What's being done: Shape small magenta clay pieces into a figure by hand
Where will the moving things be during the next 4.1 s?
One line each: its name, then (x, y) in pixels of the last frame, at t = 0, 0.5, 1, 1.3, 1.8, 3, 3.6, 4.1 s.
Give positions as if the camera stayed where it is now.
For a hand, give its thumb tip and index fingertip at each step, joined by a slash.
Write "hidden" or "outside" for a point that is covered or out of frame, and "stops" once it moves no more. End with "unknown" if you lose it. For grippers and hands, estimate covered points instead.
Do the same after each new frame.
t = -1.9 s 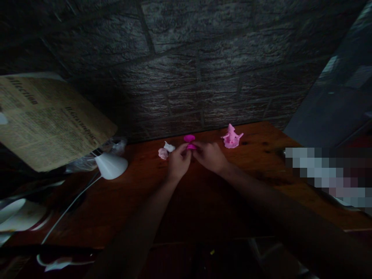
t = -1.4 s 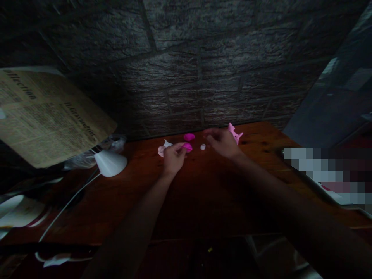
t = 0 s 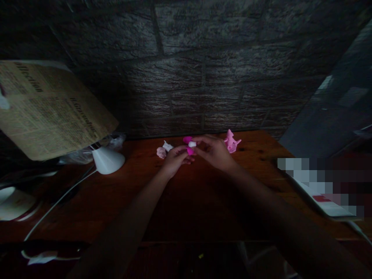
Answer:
flattened magenta clay piece: (191, 151) (190, 150) (189, 150) (189, 152) (190, 150) (196, 154) (211, 144) (208, 145)
oval magenta clay lump: (188, 139) (188, 139) (188, 139) (188, 139) (188, 139) (188, 139) (192, 138) (193, 147)
small white clay piece: (192, 144) (202, 151) hidden hidden hidden hidden (203, 152) (203, 152)
left hand: (192, 151)/(193, 148) (191, 150)/(193, 149) (191, 151)/(193, 147) (190, 152)/(192, 152) (191, 150)/(190, 144) (196, 151)/(195, 149) (192, 141)/(197, 138) (201, 149)/(198, 141)
right hand: (192, 149)/(188, 143) (203, 152)/(201, 154) (193, 151)/(188, 151) (195, 148)/(189, 149) (192, 149)/(188, 147) (196, 153)/(192, 156) (209, 144)/(205, 138) (195, 147)/(196, 146)

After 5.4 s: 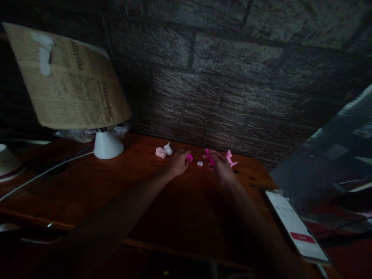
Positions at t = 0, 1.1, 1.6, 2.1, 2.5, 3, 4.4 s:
flattened magenta clay piece: (210, 159) (203, 159) (209, 152) (199, 158) (201, 160) (198, 161) (197, 164)
left hand: (190, 159)/(195, 154) (200, 159)/(202, 160) (197, 156)/(199, 157) (195, 159)/(199, 158) (199, 160)/(204, 160) (196, 163)/(202, 161) (193, 162)/(193, 166)
right hand: (208, 151)/(207, 151) (204, 153)/(205, 154) (208, 151)/(208, 151) (196, 159)/(196, 156) (201, 160)/(198, 157) (199, 163)/(194, 161) (198, 164)/(192, 163)

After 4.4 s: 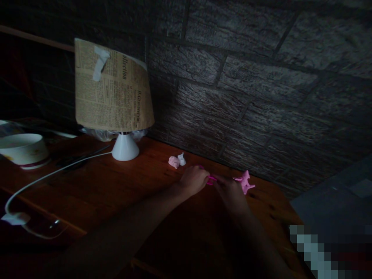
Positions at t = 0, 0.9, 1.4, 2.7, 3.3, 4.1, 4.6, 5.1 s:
left hand: (206, 177)/(206, 182) (209, 179)/(210, 181) (213, 176)/(214, 181) (213, 170)/(216, 173) (212, 172)/(216, 171) (211, 178)/(215, 181) (211, 178)/(215, 174) (212, 174)/(215, 177)
right hand: (213, 181)/(205, 178) (216, 181)/(209, 180) (215, 180)/(210, 182) (217, 174)/(216, 170) (219, 174)/(217, 168) (219, 179)/(213, 176) (217, 182)/(209, 179) (214, 179)/(208, 176)

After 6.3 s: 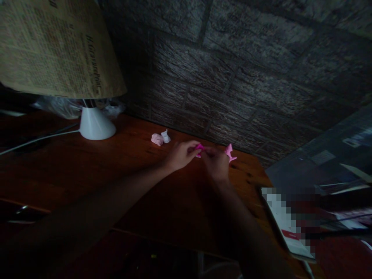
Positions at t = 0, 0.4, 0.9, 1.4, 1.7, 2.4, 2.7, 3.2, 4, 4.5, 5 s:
left hand: (201, 150)/(204, 149) (196, 153)/(200, 157) (194, 152)/(196, 151) (196, 149)/(199, 150) (195, 148)/(198, 150) (198, 151)/(201, 150) (197, 151)/(204, 147) (193, 148)/(201, 145) (192, 146)/(197, 148) (194, 150)/(201, 150) (191, 151)/(200, 153)
right hand: (200, 150)/(197, 149) (202, 151)/(196, 148) (201, 154)/(192, 150) (196, 153)/(192, 150) (195, 152)/(192, 148) (197, 153)/(195, 151) (198, 152)/(198, 149) (196, 152)/(192, 146) (196, 151)/(192, 143) (199, 150)/(195, 145) (198, 152)/(194, 148)

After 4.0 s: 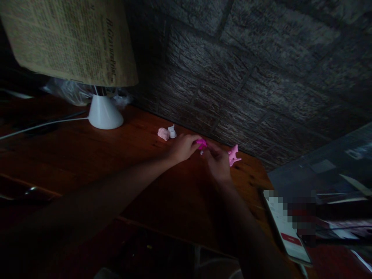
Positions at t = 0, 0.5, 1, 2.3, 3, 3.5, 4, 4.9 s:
left hand: (199, 143)/(204, 145) (200, 147)/(207, 148) (198, 148)/(206, 151) (204, 147)/(205, 149) (205, 148)/(206, 147) (206, 149)/(208, 147) (206, 149)/(210, 149) (205, 141)/(207, 148)
right hand: (203, 148)/(199, 140) (206, 147)/(202, 142) (204, 149)/(201, 145) (203, 149)/(202, 150) stops

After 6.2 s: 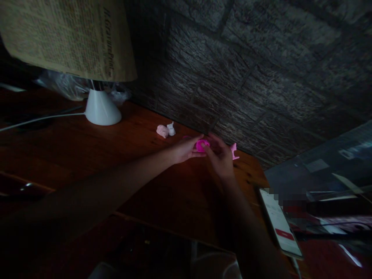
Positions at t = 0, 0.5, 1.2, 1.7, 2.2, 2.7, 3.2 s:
left hand: (203, 134)/(206, 140) (204, 136)/(206, 141) (209, 146)/(208, 144) (203, 145)/(207, 151) (202, 147)/(206, 150) (202, 147)/(204, 149) (202, 145)/(202, 148)
right hand: (202, 144)/(204, 135) (206, 142)/(204, 141) (209, 142)/(205, 141) (209, 144)/(205, 143) (205, 148)/(202, 141) (202, 148)/(207, 134) (203, 145)/(208, 135)

